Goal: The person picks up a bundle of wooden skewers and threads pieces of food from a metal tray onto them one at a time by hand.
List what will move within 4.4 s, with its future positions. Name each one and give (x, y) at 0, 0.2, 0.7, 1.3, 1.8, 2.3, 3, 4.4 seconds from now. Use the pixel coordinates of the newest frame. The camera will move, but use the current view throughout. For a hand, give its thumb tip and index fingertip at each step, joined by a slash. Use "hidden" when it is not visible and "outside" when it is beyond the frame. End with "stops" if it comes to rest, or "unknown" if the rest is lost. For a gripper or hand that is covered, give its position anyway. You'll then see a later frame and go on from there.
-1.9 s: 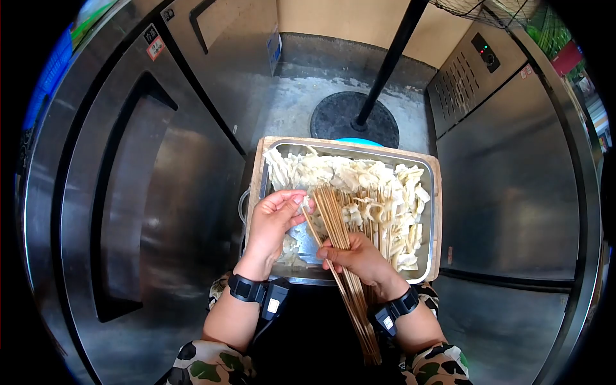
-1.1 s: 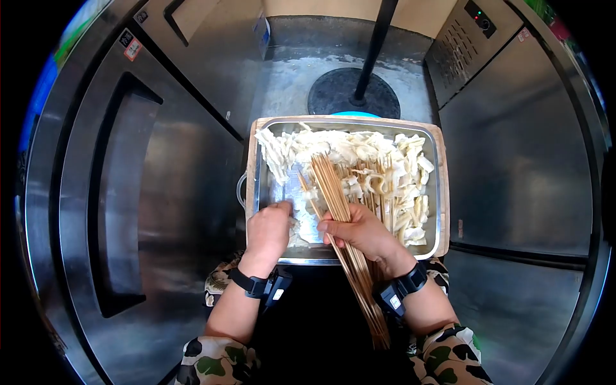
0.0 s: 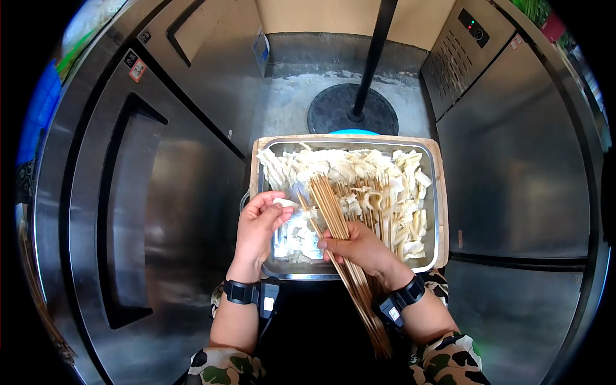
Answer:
pale food strip: (285, 203) (288, 196) (284, 183) (297, 194) (297, 197) (307, 213) hidden hidden
left hand: (280, 203)/(281, 198) (280, 200)/(282, 196) (287, 192)/(291, 184) (294, 198)/(295, 195) (289, 191)/(292, 186) (302, 209)/(306, 207) (315, 201)/(314, 201) (306, 219)/(306, 204)

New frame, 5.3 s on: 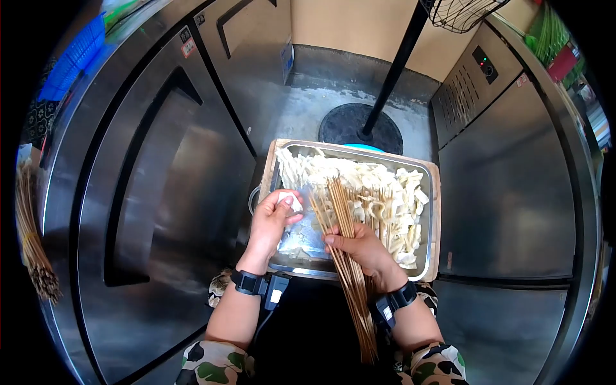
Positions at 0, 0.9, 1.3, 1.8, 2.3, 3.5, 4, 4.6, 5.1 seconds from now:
bundle of wooden skewers: (350, 268) (342, 261) (338, 258) (343, 273) (339, 256) (341, 256) (350, 263) (360, 270) (353, 267)
pale food strip: (291, 200) (294, 187) (298, 180) hidden hidden (315, 208) hidden hidden hidden
left hand: (292, 200)/(299, 196) (300, 191)/(305, 188) (300, 186)/(298, 174) (302, 189)/(309, 191) (304, 192)/(305, 183) (314, 204)/(314, 193) (320, 203)/(321, 205) (318, 245)/(310, 238) (321, 282)/(311, 271)

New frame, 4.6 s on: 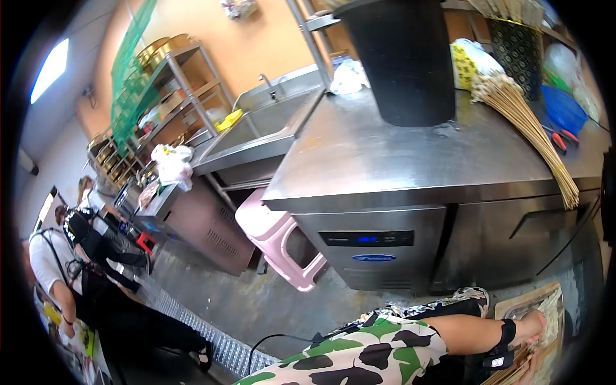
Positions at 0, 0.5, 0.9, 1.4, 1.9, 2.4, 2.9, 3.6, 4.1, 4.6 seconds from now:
bundle of wooden skewers: (510, 372) (516, 365) (497, 382) (503, 380) outside outside stops
left hand: (539, 333)/(542, 326) (539, 338)/(543, 330) (519, 343)/(521, 342) (549, 342)/(546, 341) (538, 356)/(534, 358) (550, 324)/(559, 320) (539, 333)/(540, 328) (545, 312)/(553, 314) (539, 320)/(543, 324) (540, 319)/(550, 324)
right hand: (533, 346)/(532, 344) (529, 347)/(528, 343) (532, 360)/(534, 355) (533, 357)/(535, 355) (534, 372)/(528, 374) (534, 369)/(528, 372) (535, 366)/(529, 368) (534, 365)/(529, 364) stops

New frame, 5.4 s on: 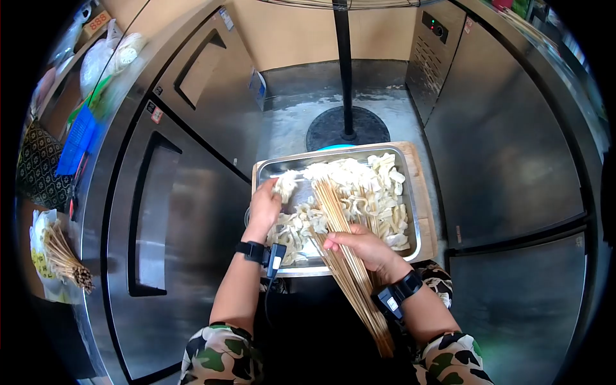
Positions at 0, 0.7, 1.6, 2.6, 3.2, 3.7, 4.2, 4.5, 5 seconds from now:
bundle of wooden skewers: (351, 267) (359, 266) (340, 254) (331, 249) stops
pale food strip: hidden hidden hidden (289, 191) (276, 182) (289, 191) (288, 186) (288, 189) (298, 199)
left hand: (278, 196)/(278, 181) (333, 248)/(327, 233) (294, 213)/(296, 205) (298, 195)/(303, 194) (281, 186)/(286, 179) (287, 192)/(290, 184) (288, 189)/(285, 174) (287, 189)/(286, 177) (291, 194)/(296, 188)
right hand: (331, 235)/(325, 242) (339, 240)/(334, 246) (327, 224)/(324, 225) (315, 224)/(312, 225) (311, 227)/(309, 228) stops

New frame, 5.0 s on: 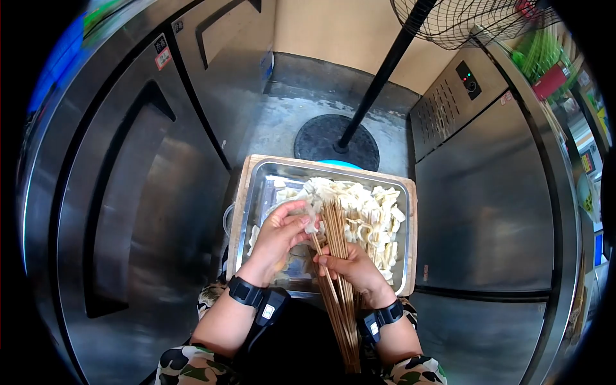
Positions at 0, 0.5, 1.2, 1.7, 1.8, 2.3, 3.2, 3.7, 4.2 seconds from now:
pale food strip: (312, 222) (311, 225) (314, 230) (317, 235) (317, 236) (316, 236) hidden hidden hidden
left hand: (307, 216)/(310, 207) (306, 214)/(310, 207) (310, 227)/(310, 219) (277, 223)/(274, 219) (279, 236)/(275, 233) (281, 250)/(284, 247) (315, 221)/(317, 211) (314, 219)/(316, 217) (312, 221)/(313, 216)
right hand: (321, 258)/(318, 258) (321, 259)/(316, 259) (322, 258)/(318, 258) (323, 256)/(322, 256) (323, 257)/(323, 256) (322, 257)/(320, 257) (324, 253)/(318, 244) stops

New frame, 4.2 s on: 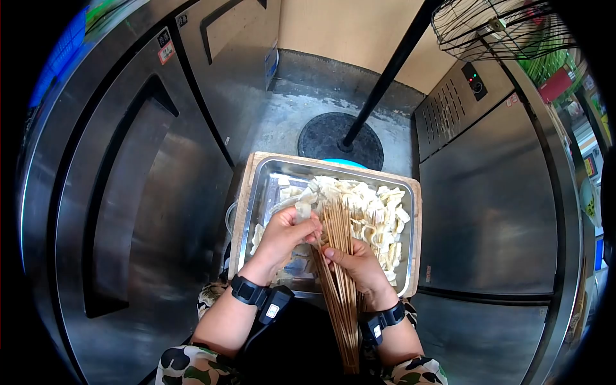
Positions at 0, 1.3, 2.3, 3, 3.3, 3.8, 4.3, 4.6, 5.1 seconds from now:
pale food strip: (303, 210) (306, 219) (314, 220) (313, 216) (322, 229) (313, 223) (325, 231) (326, 229) hidden
left hand: (318, 220)/(318, 216) (304, 224)/(311, 217) (310, 216)/(317, 207) (307, 209)/(310, 202) (315, 221)/(319, 215) (307, 214)/(311, 205) (322, 233)/(312, 209) (324, 231)/(314, 211) (324, 233)/(317, 211)
right hand: (327, 251)/(324, 247) (325, 254)/(325, 250) (323, 255)/(322, 253) (321, 256)/(322, 254) (323, 254)/(324, 249) (320, 255)/(322, 252) (327, 250)/(329, 249) (339, 250)/(338, 252) (331, 255)/(323, 267)

